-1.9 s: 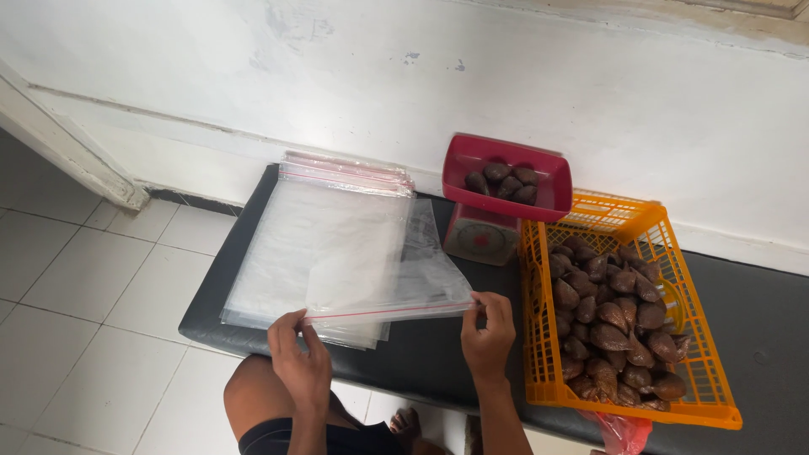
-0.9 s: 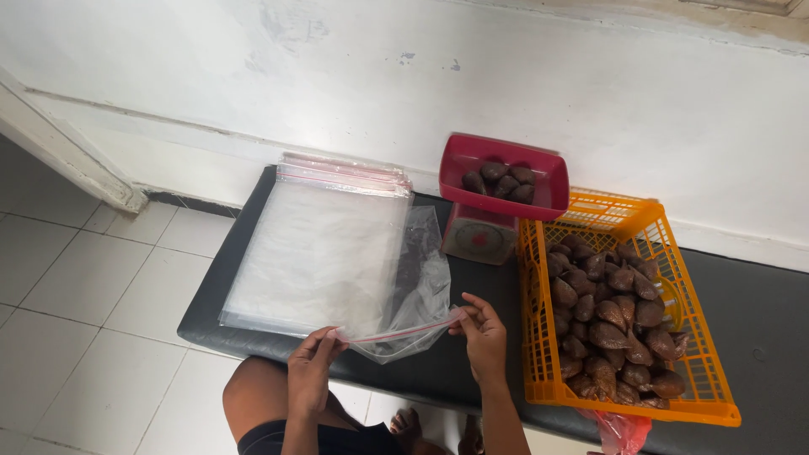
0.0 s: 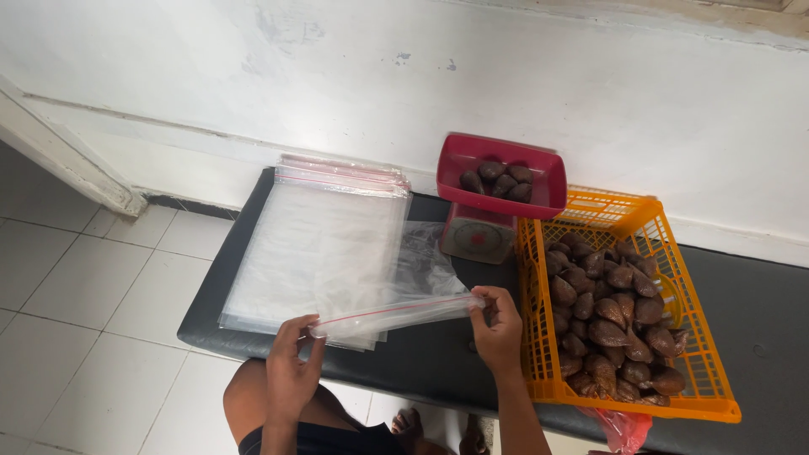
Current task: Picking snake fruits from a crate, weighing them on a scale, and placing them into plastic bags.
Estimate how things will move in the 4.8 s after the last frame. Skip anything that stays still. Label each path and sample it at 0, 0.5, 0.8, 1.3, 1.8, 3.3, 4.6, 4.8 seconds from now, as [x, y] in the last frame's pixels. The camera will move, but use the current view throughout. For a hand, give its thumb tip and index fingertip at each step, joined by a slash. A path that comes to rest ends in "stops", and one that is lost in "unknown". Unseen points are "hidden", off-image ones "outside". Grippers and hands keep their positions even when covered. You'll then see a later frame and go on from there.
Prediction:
clear plastic bag with red strip: [394, 286] [386, 285] [383, 282] [393, 289] [393, 306] [338, 212] [390, 300] [376, 311]
left hand: [321, 336]/[319, 319] [303, 328]/[302, 324] [310, 323]/[307, 324] [321, 322]/[324, 323] [315, 347]/[303, 333] [235, 265]/[243, 224] [314, 338]/[323, 340] [299, 350]/[290, 364]
right hand: [473, 304]/[473, 291] [468, 294]/[466, 290] [460, 298]/[458, 292] [462, 302]/[457, 297] [477, 315]/[477, 295] [452, 220]/[435, 208] [446, 309]/[449, 295] [458, 322]/[456, 310]

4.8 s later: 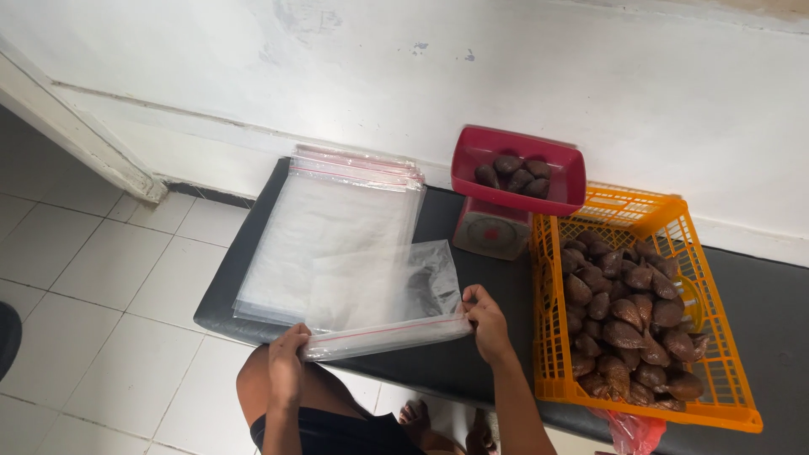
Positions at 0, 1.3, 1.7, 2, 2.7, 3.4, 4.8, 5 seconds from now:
clear plastic bag with red strip: [386, 303] [387, 285] [396, 289] [401, 300] [394, 288] [392, 291] [398, 302] [393, 293]
left hand: [309, 338]/[300, 351] [314, 334]/[309, 320] [321, 329]/[317, 320] [333, 322]/[342, 324] [312, 320]/[313, 309] [325, 326]/[318, 316] [314, 316]/[313, 308] [300, 301]/[292, 293]
right hand: [468, 317]/[466, 305] [453, 294]/[457, 297] [462, 306]/[458, 295] [459, 307]/[455, 321] [483, 297]/[476, 282] [468, 307]/[464, 302] [479, 299]/[476, 287] [477, 280]/[481, 275]

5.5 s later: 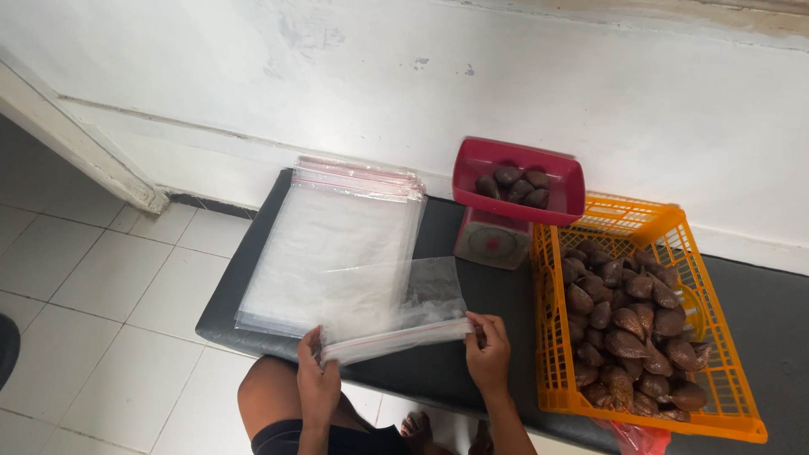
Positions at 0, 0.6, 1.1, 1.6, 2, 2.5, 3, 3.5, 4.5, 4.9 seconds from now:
clear plastic bag with red strip: [394, 311] [412, 314] [407, 325] [407, 311] [441, 291] [421, 306] [420, 286] [419, 306] [433, 342] [428, 327]
left hand: [329, 358]/[316, 332] [347, 351]/[352, 350] [335, 348]/[331, 341] [319, 327]/[316, 316] [318, 317]/[327, 320] [357, 326]/[341, 305] [373, 313]/[373, 312] [337, 325]/[337, 316] [347, 349]/[358, 344] [357, 361]/[351, 351]
right hand: [470, 326]/[467, 313] [479, 326]/[473, 328] [482, 329]/[480, 309] [494, 315]/[487, 303] [507, 311]/[519, 300] [494, 315]/[497, 305] [486, 311]/[502, 298] [496, 316]/[501, 311] [515, 341]/[519, 354] [505, 336]/[501, 347]

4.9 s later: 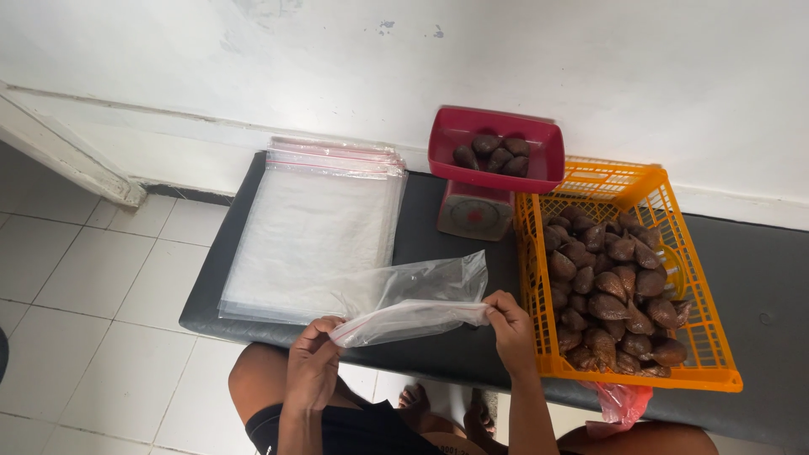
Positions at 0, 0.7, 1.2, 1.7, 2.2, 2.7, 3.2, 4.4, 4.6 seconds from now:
clear plastic bag with red strip: [412, 303] [422, 332] [419, 327] [400, 304] [413, 285] [411, 286] [430, 270] [438, 315] [434, 322]
left hand: [343, 341]/[336, 332] [358, 352]/[356, 348] [351, 342]/[350, 325] [310, 322]/[312, 305] [321, 312]/[318, 309] [330, 314]/[327, 305] [345, 313]/[344, 305] [366, 319]/[371, 324] [347, 327]/[339, 341]
right hand: [490, 307]/[485, 319] [502, 316]/[499, 322] [497, 312]/[494, 334] [466, 326]/[462, 304] [505, 294]/[507, 285] [497, 296]/[497, 284] [514, 293]/[517, 281] [515, 303]/[514, 318] [524, 304]/[522, 312]

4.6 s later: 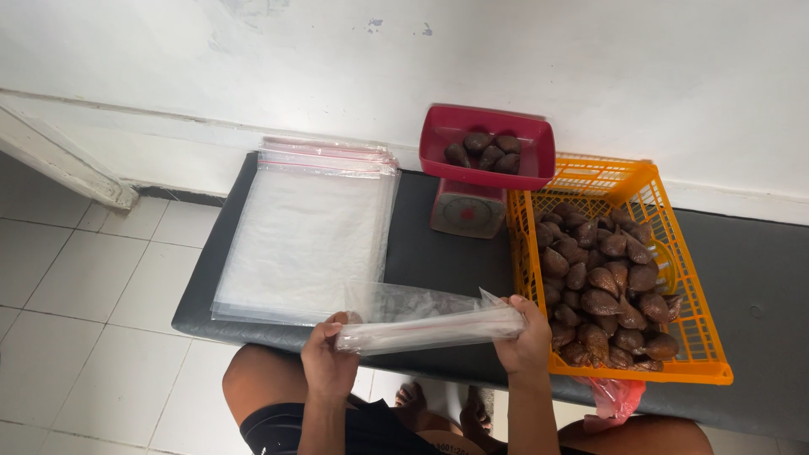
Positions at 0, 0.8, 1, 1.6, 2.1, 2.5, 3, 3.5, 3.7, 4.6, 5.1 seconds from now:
clear plastic bag with red strip: [427, 321] [423, 299] [426, 296] [429, 282] [441, 320] [434, 325] [401, 309] [407, 312] [416, 316] [409, 292] [407, 316]
left hand: [340, 328]/[331, 342] [323, 319]/[324, 311] [324, 312]/[317, 317] [335, 314]/[329, 300] [371, 325]/[365, 335] [347, 329]/[341, 336] [310, 315]/[311, 301] [308, 327]/[305, 295] [332, 317]/[322, 304] [327, 314]/[316, 299] [351, 319]/[346, 317]
right hand: [517, 301]/[515, 309] [518, 302]/[522, 299] [527, 315]/[523, 304] [519, 295]/[524, 278] [519, 302]/[514, 300] [523, 307]/[519, 310] [495, 303]/[488, 282] [492, 291]/[496, 304] [498, 294]/[515, 300] [492, 298]/[496, 289] [461, 314]/[466, 292]

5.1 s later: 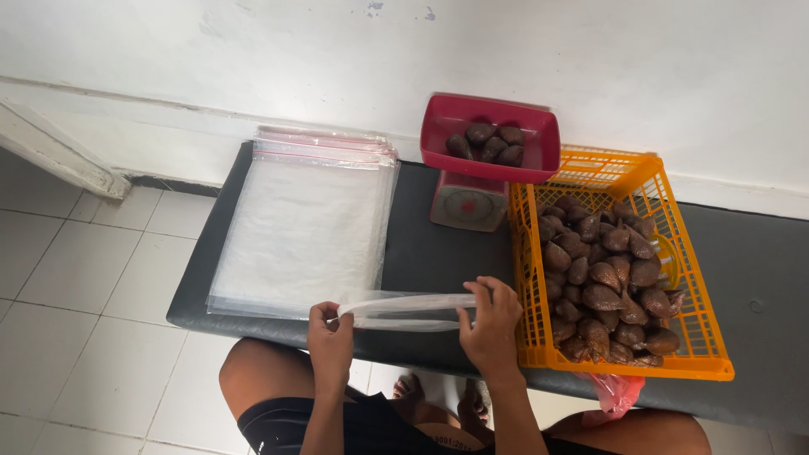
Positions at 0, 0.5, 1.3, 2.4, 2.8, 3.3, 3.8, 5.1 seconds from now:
clear plastic bag with red strip: [404, 310] [428, 323] [438, 299] stops
brown snake fruit: [511, 155] [511, 155] [511, 155] [512, 152] [503, 173] [415, 286] stops
brown snake fruit: [493, 148] [493, 148] [493, 148] [493, 148] [493, 148] [493, 148] [493, 148] [453, 259]
left hand: [348, 313]/[342, 311] [365, 313]/[360, 323] [411, 306]/[415, 291] [405, 296]/[390, 271] [402, 296]/[389, 271] [392, 294]/[388, 272] stops
right hand: [459, 308]/[465, 286] [456, 329]/[445, 316] [477, 325]/[463, 285] [495, 150]/[525, 162] [495, 192]/[500, 164] [416, 298]/[414, 279] [477, 206]/[473, 206] [457, 263]/[464, 247]

